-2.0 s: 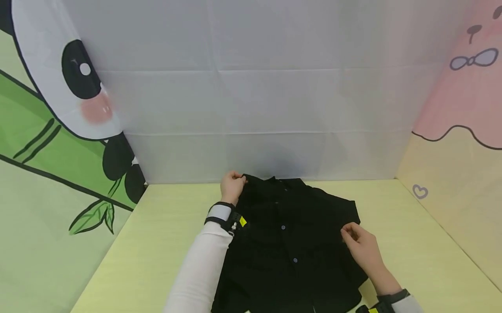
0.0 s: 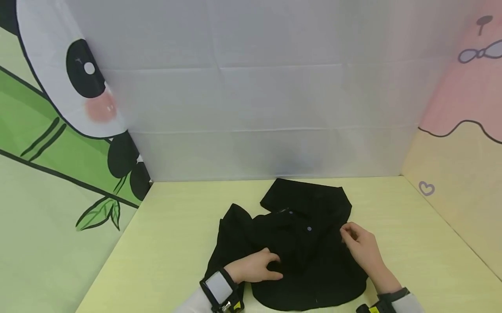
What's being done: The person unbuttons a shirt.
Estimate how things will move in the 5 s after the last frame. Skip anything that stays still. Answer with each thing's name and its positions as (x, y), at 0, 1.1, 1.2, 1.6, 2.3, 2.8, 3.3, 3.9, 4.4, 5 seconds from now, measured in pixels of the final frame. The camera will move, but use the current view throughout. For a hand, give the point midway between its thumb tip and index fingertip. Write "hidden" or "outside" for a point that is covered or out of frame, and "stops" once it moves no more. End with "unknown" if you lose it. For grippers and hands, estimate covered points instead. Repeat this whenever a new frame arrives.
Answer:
black button-up shirt: (294, 243) (295, 231) (295, 231) (295, 232) (295, 233) (295, 233) (294, 236) (295, 237) (293, 242) (293, 244)
left hand: (273, 271) (267, 208) (268, 206) (270, 204) (272, 195) (273, 195) (278, 215) (284, 227) (288, 230) (287, 233)
right hand: (332, 230) (334, 231) (334, 232) (333, 233) (330, 233) (329, 234) (326, 234) (317, 221) (290, 226) (291, 236)

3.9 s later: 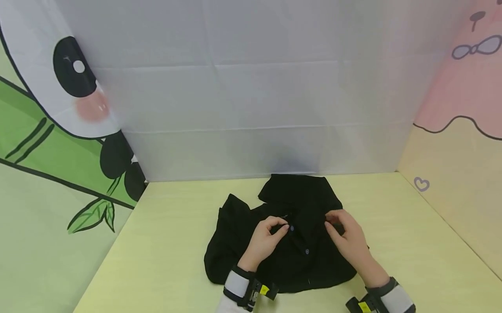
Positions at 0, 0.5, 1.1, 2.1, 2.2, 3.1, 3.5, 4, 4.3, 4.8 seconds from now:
black button-up shirt: (292, 237) (290, 242) (291, 244) (289, 221) (290, 221) (289, 221) (289, 239) (289, 239) (289, 239) (287, 236)
left hand: (281, 227) (286, 230) (284, 233) (291, 240) (292, 240) (285, 235) (280, 231) (280, 229) (281, 229) (274, 220)
right hand: (315, 220) (287, 226) (288, 235) (294, 246) (294, 245) (290, 239) (285, 233) (285, 233) (285, 232) (290, 232)

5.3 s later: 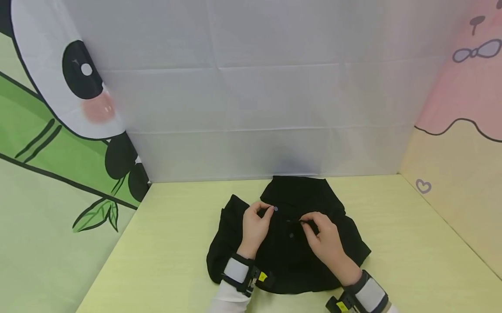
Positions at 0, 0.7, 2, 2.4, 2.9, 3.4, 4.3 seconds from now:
black button-up shirt: (288, 237) (289, 236) (287, 248) (287, 249) (288, 245) stops
right hand: (295, 222) (295, 210) (275, 226) (279, 232) (283, 232) (280, 234) (284, 228)

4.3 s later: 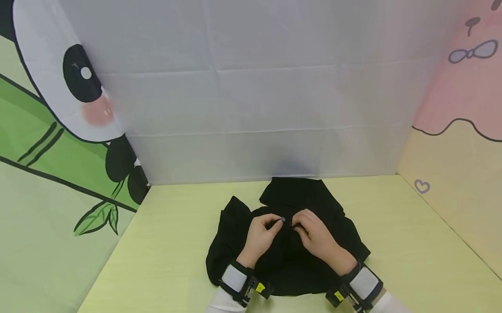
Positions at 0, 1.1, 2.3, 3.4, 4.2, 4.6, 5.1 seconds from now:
left hand: (276, 222) (251, 191) (283, 219) (283, 225) (282, 223) (280, 218) (280, 219)
right hand: (285, 225) (302, 210) (305, 191) (284, 215) (286, 222) stops

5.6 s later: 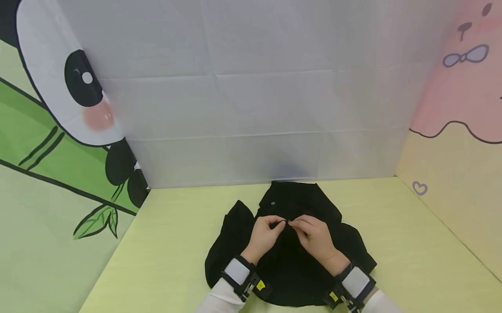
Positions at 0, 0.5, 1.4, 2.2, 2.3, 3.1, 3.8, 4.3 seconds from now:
black button-up shirt: (287, 245) (287, 245) (288, 244) (288, 250) (289, 250) (292, 247) (292, 240) (271, 218)
left hand: (279, 222) (267, 209) (245, 193) (262, 197) (268, 197) (285, 217) (267, 176) (245, 135)
right hand: (283, 225) (293, 220) (304, 200) (304, 194) (304, 193) (303, 185) (301, 192) (303, 200)

